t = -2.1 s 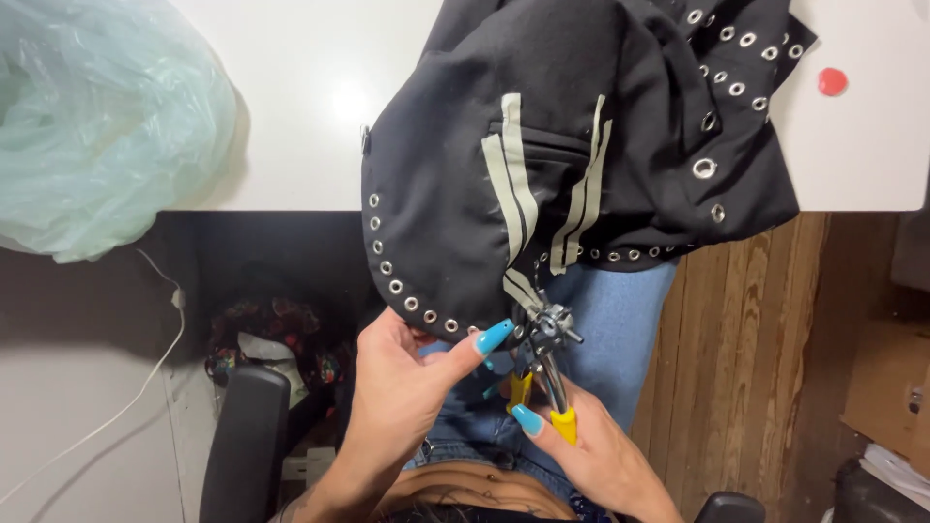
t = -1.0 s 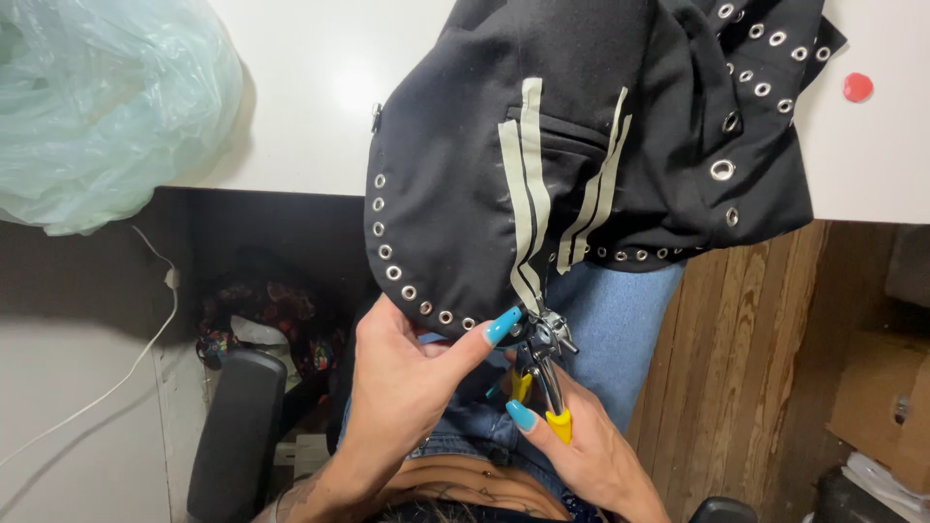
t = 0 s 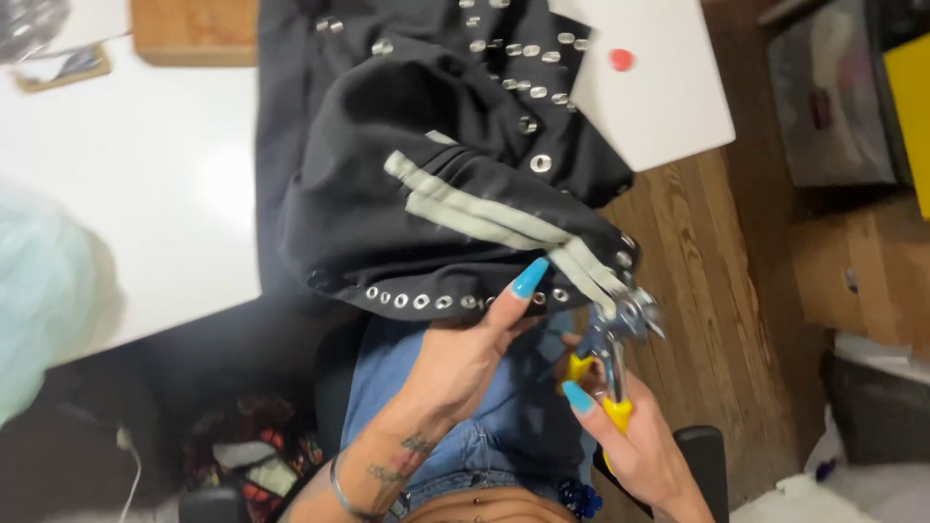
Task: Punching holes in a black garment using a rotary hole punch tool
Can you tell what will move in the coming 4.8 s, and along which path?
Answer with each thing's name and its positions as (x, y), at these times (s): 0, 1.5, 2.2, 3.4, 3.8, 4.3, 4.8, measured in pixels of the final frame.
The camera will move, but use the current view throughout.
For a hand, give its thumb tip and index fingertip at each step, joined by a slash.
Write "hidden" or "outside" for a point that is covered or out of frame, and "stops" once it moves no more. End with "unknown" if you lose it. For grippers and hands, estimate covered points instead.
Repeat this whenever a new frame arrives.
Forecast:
black jacket with metal eyelets: (443, 160) (422, 210) (408, 219) stops
yellow-handled rotary hole punch: (609, 349) (553, 361) (548, 361) (550, 363) (542, 364) stops
left hand: (532, 281)/(541, 248) (485, 328)/(465, 288) (470, 341)/(456, 319) (477, 342)/(453, 303) stops
right hand: (571, 398)/(564, 351) (560, 427)/(533, 387) (564, 425)/(555, 414) (528, 419)/(522, 412) (525, 422)/(513, 419) (523, 415)/(513, 406) (523, 415)/(521, 426)

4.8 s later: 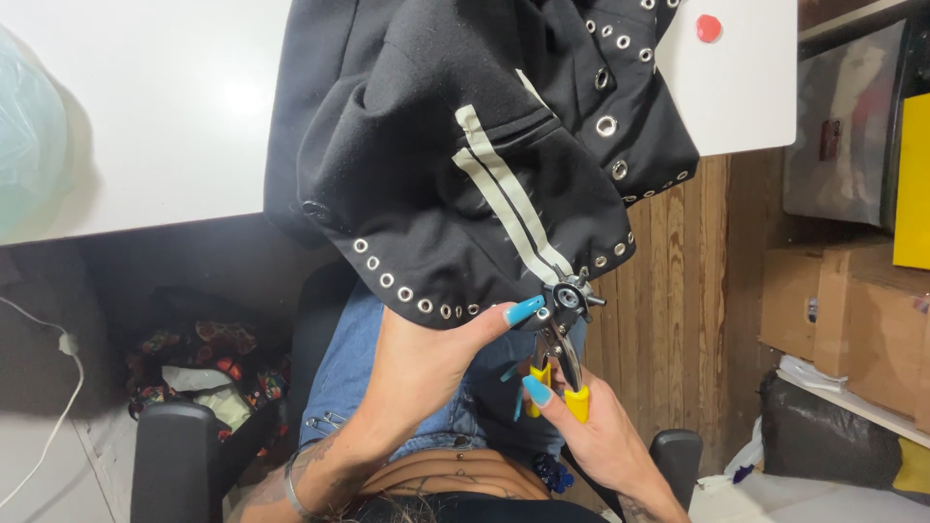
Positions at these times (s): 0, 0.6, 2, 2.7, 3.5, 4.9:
left hand: (518, 301)/(495, 258) (517, 304)/(493, 253) (518, 307)/(504, 305) (502, 295)/(480, 244) (493, 300)/(473, 230) (498, 313)/(520, 283)
right hand: (533, 386)/(524, 396) (530, 388)/(518, 398) (523, 390)/(503, 370) (515, 433)/(510, 383) (548, 394)/(548, 395) (542, 393)/(518, 395)

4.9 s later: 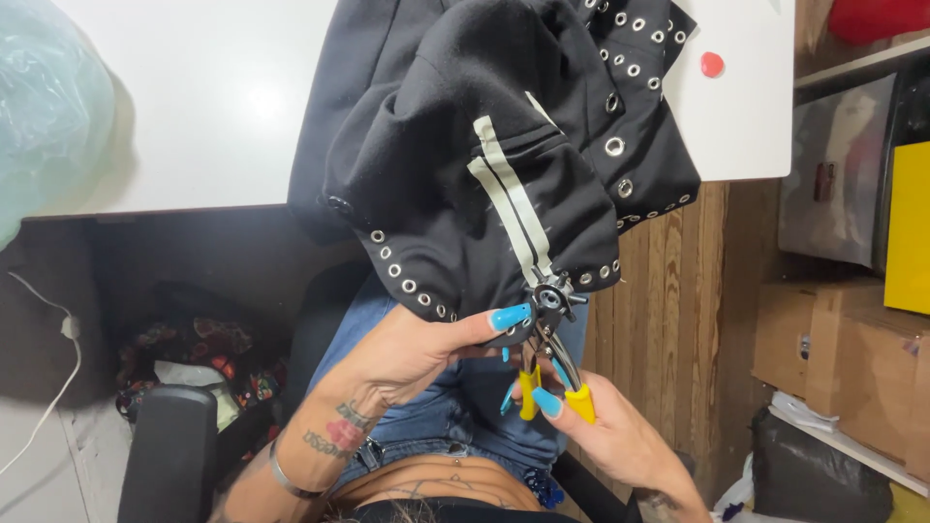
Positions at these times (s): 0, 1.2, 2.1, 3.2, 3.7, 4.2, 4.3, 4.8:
left hand: (506, 317)/(527, 291) (504, 309)/(508, 267) (500, 302)/(513, 263) (499, 301)/(507, 260) (500, 300)/(506, 259) (500, 303)/(505, 259) (502, 304)/(508, 264) (509, 312)/(521, 274)
right hand: (543, 399)/(517, 402) (533, 398)/(529, 408) (532, 400)/(513, 385) (533, 399)/(508, 396) (534, 399)/(508, 398) (530, 396)/(518, 407) (527, 395)/(517, 401) (508, 394)/(513, 430)

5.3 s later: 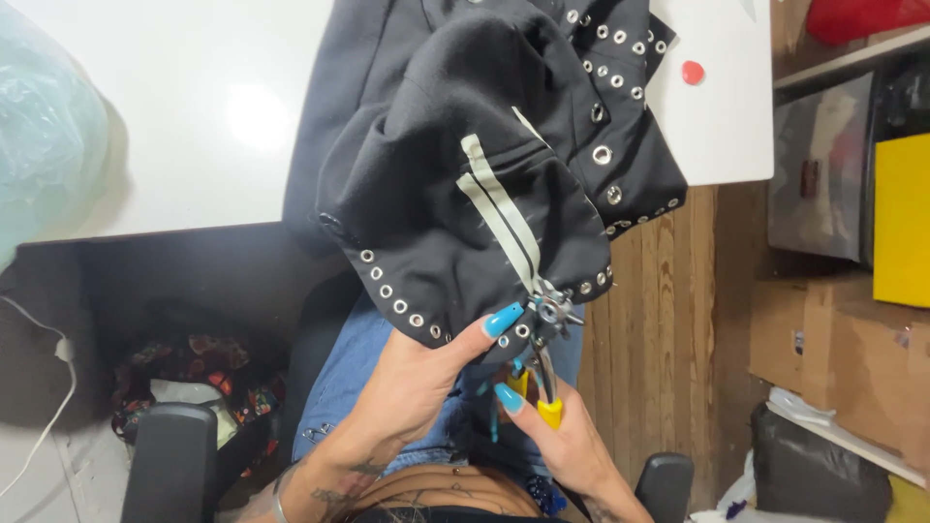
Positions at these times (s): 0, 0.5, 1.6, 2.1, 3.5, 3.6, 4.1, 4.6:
left hand: (505, 317)/(514, 303) (507, 322)/(517, 298) (501, 305)/(515, 307) (500, 309)/(518, 295) (503, 306)/(515, 340) (502, 307)/(517, 332) (498, 308)/(517, 281) (497, 308)/(519, 316)

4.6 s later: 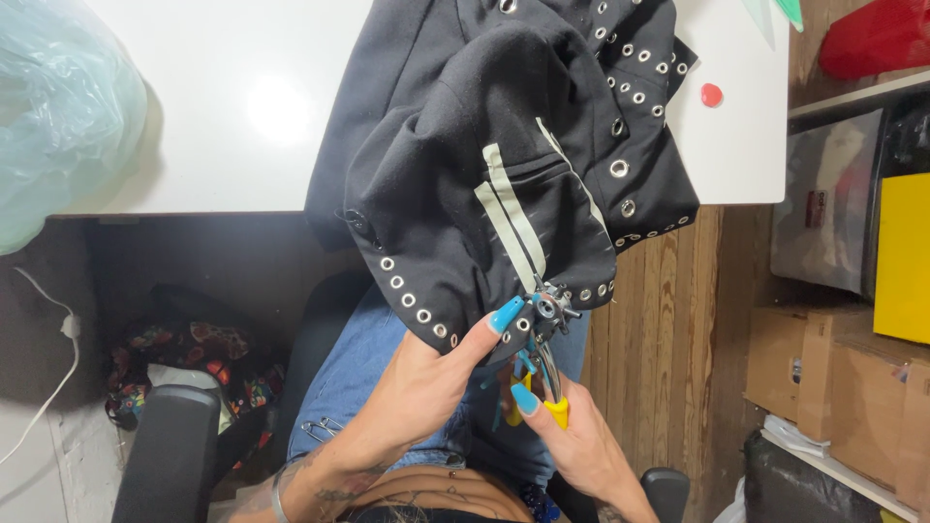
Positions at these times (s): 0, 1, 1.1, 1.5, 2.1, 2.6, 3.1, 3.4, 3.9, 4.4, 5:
yellow-handled rotary hole punch: (541, 352) (530, 352) (528, 351) (533, 353) (540, 348) (545, 354) (544, 354) (539, 351) (540, 340) (534, 340) (524, 341)
left hand: (508, 306)/(528, 316) (508, 311)/(523, 339) (506, 309)/(525, 326) (510, 308)/(511, 297) (552, 349)/(542, 329) (565, 360)/(557, 322) (502, 283)/(489, 257) (503, 287)/(491, 267) (488, 298)/(461, 310) (487, 303)/(456, 286) (474, 309)/(440, 305)
right hand: (520, 394)/(509, 407) (484, 384)/(490, 398) (485, 381)/(488, 394) (491, 391)/(486, 395) (494, 396)/(502, 394) (493, 415)/(498, 411) (507, 403)/(495, 377) (509, 396)/(496, 374) (523, 390)/(512, 388) (526, 393)/(501, 392) (519, 387)/(530, 393)

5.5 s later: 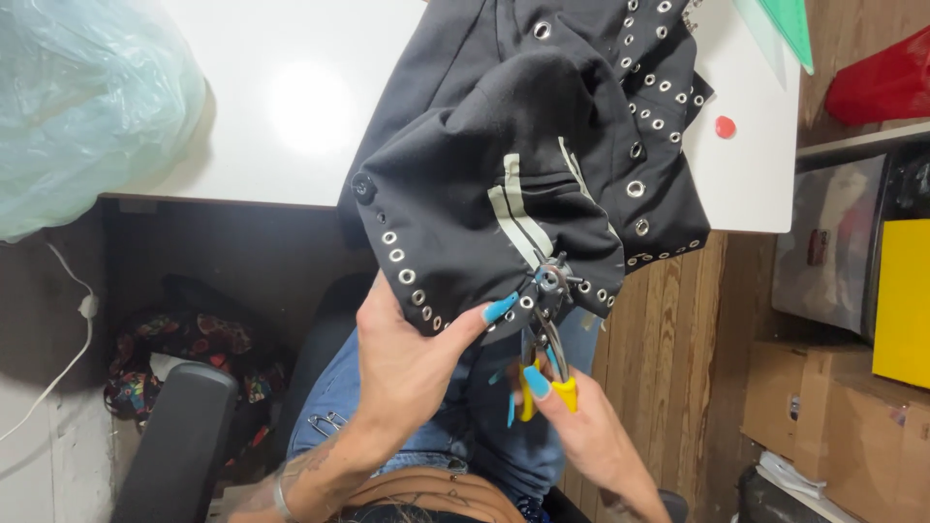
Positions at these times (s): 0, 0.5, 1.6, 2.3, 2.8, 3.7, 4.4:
black jacket with metal eyelets: (523, 179) (522, 180) (518, 176) (546, 148) outside (571, 42) outside
yellow-handled rotary hole punch: (543, 331) (533, 348) (523, 335) (541, 319) (685, 93) (553, 250) (549, 245)
left hand: (494, 304)/(457, 270) (495, 289)/(479, 268) (478, 300)/(442, 300) (498, 277)/(497, 249) outside (512, 159)/(470, 123) (499, 148)/(474, 128)
right hand: (538, 386)/(513, 400) (520, 392)/(510, 412) (523, 384)/(519, 395) (532, 369)/(515, 384) (660, 166)/(612, 234) (553, 286)/(524, 316) (547, 276)/(539, 303)

